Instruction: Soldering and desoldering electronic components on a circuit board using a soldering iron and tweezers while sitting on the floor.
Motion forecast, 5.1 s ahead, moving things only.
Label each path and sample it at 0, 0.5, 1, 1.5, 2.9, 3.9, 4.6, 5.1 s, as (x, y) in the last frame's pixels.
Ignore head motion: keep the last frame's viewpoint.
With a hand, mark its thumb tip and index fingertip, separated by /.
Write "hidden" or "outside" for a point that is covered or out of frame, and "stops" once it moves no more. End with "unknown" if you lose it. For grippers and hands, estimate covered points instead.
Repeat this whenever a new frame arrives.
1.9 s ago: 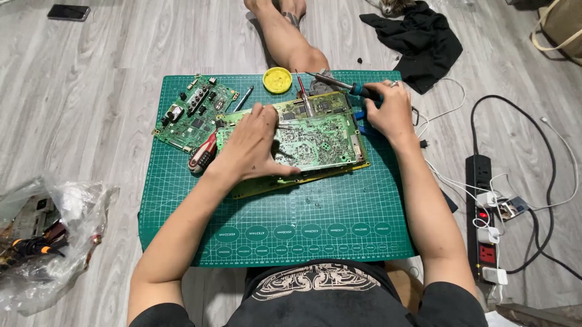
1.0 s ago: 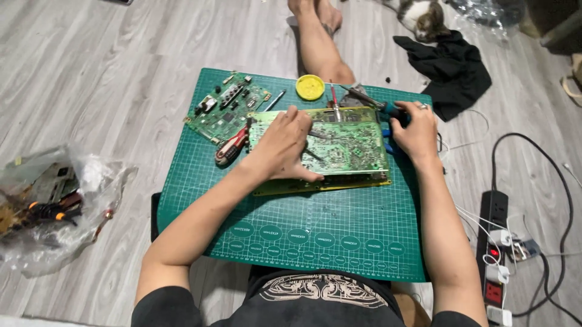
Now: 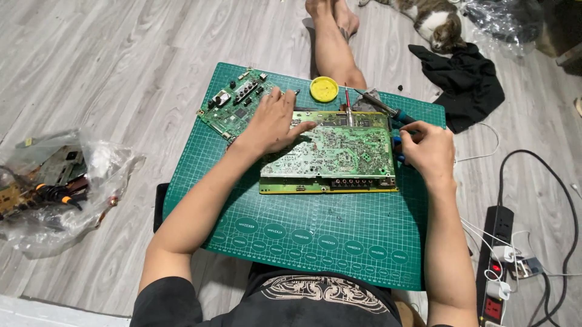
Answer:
metal tweezers: hidden hidden hidden hidden hidden (329, 156) (318, 171) (318, 171)
large green and yellow circuit board: (328, 153) (329, 153) (328, 153) (329, 154) (327, 159) (328, 172) stops
left hand: (315, 123)/(292, 107) (317, 121)/(292, 108) (316, 121)/(294, 107) (318, 124)/(294, 111) (315, 124)/(290, 112) (314, 152)/(323, 143) (323, 131)/(335, 128) (337, 166)/(393, 198)
right hand: (405, 137)/(402, 135) (405, 135)/(401, 132) (402, 135)/(399, 132) (406, 132)/(402, 129) (398, 144)/(396, 133) (426, 138)/(428, 141) (414, 116)/(435, 92) (362, 135)/(347, 109)

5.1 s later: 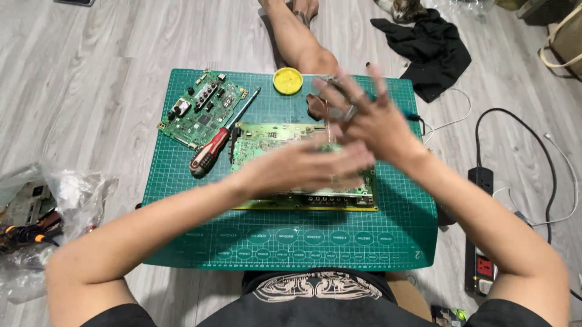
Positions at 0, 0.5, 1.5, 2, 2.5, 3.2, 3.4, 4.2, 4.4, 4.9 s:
left hand: (309, 157)/(367, 182) (258, 190)/(295, 146) (165, 180)/(158, 153) (163, 173)/(159, 151) (164, 175)/(160, 152) (164, 174)/(162, 151) (164, 174)/(162, 152) (156, 172)/(154, 153) (157, 173)/(154, 153) (163, 166)/(130, 137)
right hand: (330, 122)/(308, 98) (431, 62)/(422, 22) (409, 194)/(420, 160) (407, 192)/(425, 163) (407, 190)/(426, 162) (401, 193)/(422, 162) (408, 191)/(426, 162) (410, 190)/(424, 163) (410, 189)/(425, 161) (424, 176)/(439, 156)

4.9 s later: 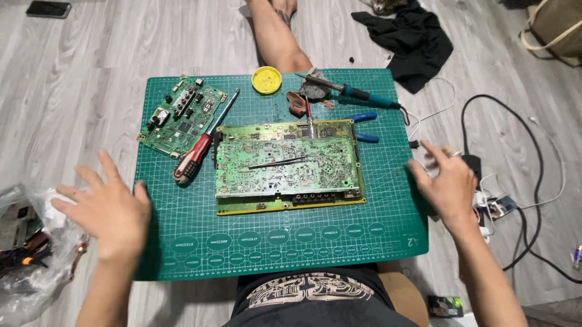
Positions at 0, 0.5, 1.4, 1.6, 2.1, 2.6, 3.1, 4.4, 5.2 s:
teal-handled soldering iron: (346, 90) (346, 90) (342, 89) (341, 90) (340, 89) (341, 89) (343, 88) (359, 91) (358, 97)
metal tweezers: (277, 163) (277, 163) (291, 159) (292, 159) (289, 159) (290, 161) (290, 159) (290, 162) (270, 130)
left hand: (143, 182)/(106, 156) (263, 141)/(286, 116) (273, 157)/(282, 153) (278, 163)/(286, 155) (277, 161)/(280, 148) (281, 164)/(269, 157) (278, 156)/(270, 156) (273, 162)/(266, 160) (253, 131)/(253, 129)
right hand: (406, 164)/(418, 143) (355, 101)/(341, 89) (351, 103)/(348, 86) (350, 103)/(347, 86) (351, 104)/(346, 86) (353, 103)/(346, 86) (355, 102)/(347, 80) (368, 97)/(360, 85) (366, 102)/(359, 92)

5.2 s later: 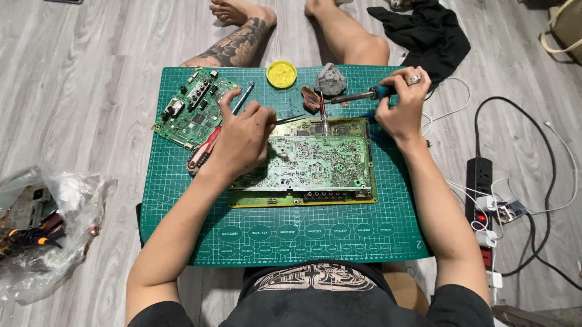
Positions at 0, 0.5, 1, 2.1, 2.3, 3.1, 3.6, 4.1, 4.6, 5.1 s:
teal-handled soldering iron: (379, 92) (370, 106) (369, 108) (375, 112) (372, 107) (377, 110) (380, 108) (384, 87) (367, 81) (364, 83)
metal tweezers: (287, 120) (300, 134) (302, 136) (295, 129) (296, 129) (297, 133) (299, 154) (303, 155) (308, 158) (307, 159)
left hand: (271, 120)/(272, 118) (275, 130)/(282, 128) (280, 133)/(285, 130) (277, 128)/(276, 126) (278, 128)/(276, 127) (280, 132)/(278, 127) (290, 151)/(282, 141) (289, 156)/(283, 143) (291, 156)/(287, 151) (292, 157)/(287, 152)
right hand: (387, 98)/(381, 86) (377, 94)/(374, 93) (379, 101)/(371, 97) (388, 105)/(379, 100) (386, 102)/(376, 98) (390, 104)/(379, 99) (387, 99)/(380, 100) (397, 96)/(391, 84) (379, 98)/(375, 80) (372, 97)/(377, 75)

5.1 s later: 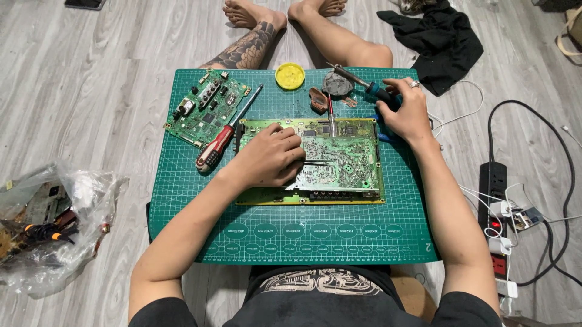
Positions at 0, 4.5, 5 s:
teal-handled soldering iron: (373, 89) (365, 66) (365, 66)
metal tweezers: (315, 163) (277, 140) (277, 140)

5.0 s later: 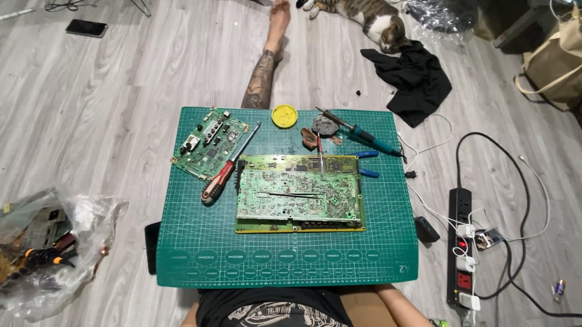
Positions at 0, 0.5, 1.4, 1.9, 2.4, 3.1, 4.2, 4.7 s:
teal-handled soldering iron: (356, 131) (356, 131) (356, 131) (355, 139) (366, 132) (403, 122) (373, 147) (367, 137)
metal tweezers: (288, 194) (288, 194) (288, 194) (288, 194) (288, 194) (288, 194) (302, 172) (296, 164)
large green and yellow circuit board: (300, 193) (300, 193) (300, 193) (300, 193) (300, 193) (311, 200) (299, 169) (290, 159)

